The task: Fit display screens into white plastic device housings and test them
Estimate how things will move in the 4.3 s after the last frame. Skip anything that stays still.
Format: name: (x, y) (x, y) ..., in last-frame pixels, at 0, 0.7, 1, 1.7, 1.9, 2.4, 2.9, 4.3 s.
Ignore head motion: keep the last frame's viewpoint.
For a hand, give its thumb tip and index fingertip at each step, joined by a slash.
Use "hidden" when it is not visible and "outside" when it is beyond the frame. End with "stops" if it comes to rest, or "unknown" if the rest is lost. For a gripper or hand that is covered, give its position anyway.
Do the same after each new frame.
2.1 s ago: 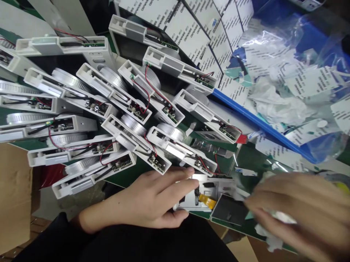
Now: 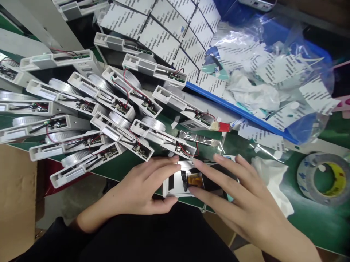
right hand: (209, 189)/(192, 192) (208, 189)/(195, 194) (210, 191)/(197, 193) (203, 188)/(193, 186) (195, 185)/(191, 179) (195, 179)/(185, 172) (201, 186)/(193, 185) (237, 175)/(234, 142)

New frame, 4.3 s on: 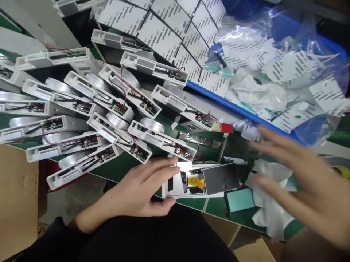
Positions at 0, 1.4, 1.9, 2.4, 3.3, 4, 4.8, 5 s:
white plastic camera housing: (194, 180) (207, 182) (204, 185) (202, 180) (196, 182) (200, 182) (204, 184) (207, 185)
black display screen with orange ribbon cable: (221, 179) (246, 189) (240, 197) (237, 201) (215, 206) (234, 207) (233, 223) (237, 221)
left hand: (171, 194)/(183, 169) (176, 189)/(191, 181) (172, 189)/(192, 183) (177, 190)/(193, 182) (171, 187)/(188, 177) (209, 200)/(201, 178) (209, 189)/(190, 193) (215, 195)/(204, 185)
right hand: (239, 179)/(237, 145) (241, 202)/(291, 159) (213, 205)/(224, 170) (211, 210)/(211, 171) (204, 200)/(197, 173) (206, 203)/(212, 180) (207, 205)/(204, 198) (211, 215)/(206, 192)

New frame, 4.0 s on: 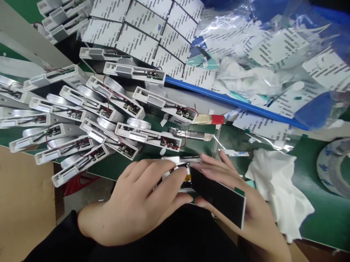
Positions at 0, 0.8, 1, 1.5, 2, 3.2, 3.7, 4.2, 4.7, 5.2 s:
white plastic camera housing: (183, 173) (189, 176) (191, 176) (185, 179) (182, 181) (183, 176) (182, 176) (181, 186) (180, 187) (176, 181)
black display screen with orange ribbon cable: (218, 196) (217, 212) (220, 209) (173, 189) (168, 186) (169, 184) (169, 185) (166, 198) (164, 197) (162, 193)
left hand: (188, 188)/(182, 169) (192, 180)/(177, 185) (195, 184)/(190, 177) (171, 207)/(178, 181) (160, 196)/(171, 169) (162, 191)/(175, 176) (161, 190)/(175, 171) (163, 200)/(171, 178) (161, 199)/(165, 176) (162, 198)/(164, 166)
right hand: (194, 195)/(194, 170) (194, 196)/(188, 189) (197, 205)/(190, 183) (189, 199)/(196, 151) (185, 189)/(186, 161) (189, 184)/(189, 160) (188, 184)/(189, 160) (185, 190)/(188, 161) (187, 199)/(192, 159) (198, 183)/(194, 158)

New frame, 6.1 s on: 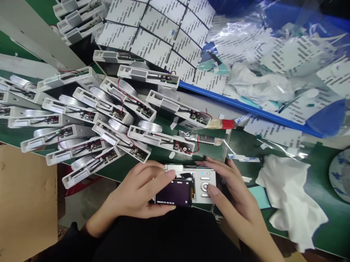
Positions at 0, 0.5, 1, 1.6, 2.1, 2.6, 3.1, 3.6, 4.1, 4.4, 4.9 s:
black display screen with orange ribbon cable: (173, 193) (173, 193) (173, 192) (182, 204) (218, 213) (213, 211) (207, 212) (206, 206) (214, 197) (214, 204) (208, 200)
left hand: (175, 203)/(178, 167) (175, 204)/(176, 166) (175, 205)/(177, 167) (187, 224)/(192, 189) (178, 204)/(183, 173) (176, 198)/(182, 191) (178, 194)/(180, 170) (175, 195)/(180, 193) (176, 198)/(181, 195) (173, 197)/(181, 196) (175, 195)/(178, 186)
right hand: (206, 184)/(200, 165) (207, 187)/(203, 163) (193, 197)/(194, 166) (190, 205)/(180, 185) (196, 210)/(199, 183) (193, 209)/(193, 179) (189, 210)/(188, 175) (189, 208)/(191, 169) (196, 205)/(195, 161) (197, 205)/(194, 169) (194, 200)/(189, 171)

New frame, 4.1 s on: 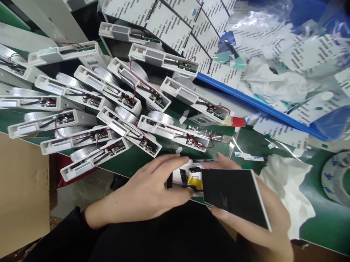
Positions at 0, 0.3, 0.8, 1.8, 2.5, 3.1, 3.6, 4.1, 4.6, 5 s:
white plastic camera housing: (196, 178) (196, 178) (195, 178) (198, 179) (192, 178) (193, 179) (194, 180) (200, 184) (222, 195) (218, 187)
black display screen with orange ribbon cable: (234, 195) (231, 202) (221, 198) (209, 197) (187, 182) (184, 180) (184, 181) (187, 189) (202, 199) (201, 190)
left hand: (184, 194)/(188, 191) (180, 193)/(188, 192) (184, 191)/(186, 182) (183, 188)/(188, 180) (179, 191)/(183, 160) (179, 197)/(184, 173) (180, 199)/(186, 172) (170, 187)/(188, 182) (181, 196)/(220, 201) (201, 180)/(199, 164)
right hand: (210, 202)/(215, 158) (207, 201)/(212, 165) (203, 196)/(204, 167) (203, 195)/(199, 170) (194, 193)/(189, 166) (192, 192)/(187, 169) (196, 194)/(194, 159) (206, 189)/(219, 160) (214, 193)/(245, 178) (209, 184)/(235, 170)

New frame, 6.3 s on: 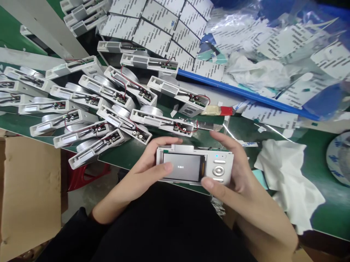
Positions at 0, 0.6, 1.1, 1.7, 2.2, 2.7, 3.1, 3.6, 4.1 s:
left hand: (175, 162)/(178, 142) (176, 178)/(175, 145) (181, 187)/(175, 142) (182, 188)/(179, 143) (180, 187)/(179, 143) (181, 188)/(179, 143) (183, 189)/(177, 140) (180, 169)/(180, 146) (178, 161)/(185, 151)
right hand: (198, 173)/(207, 134) (189, 169)/(202, 138) (214, 150)/(201, 150) (216, 148)/(202, 150) (215, 147)/(202, 150) (215, 149)/(201, 151) (224, 151)/(202, 146) (200, 165)/(203, 145) (195, 160)/(205, 152)

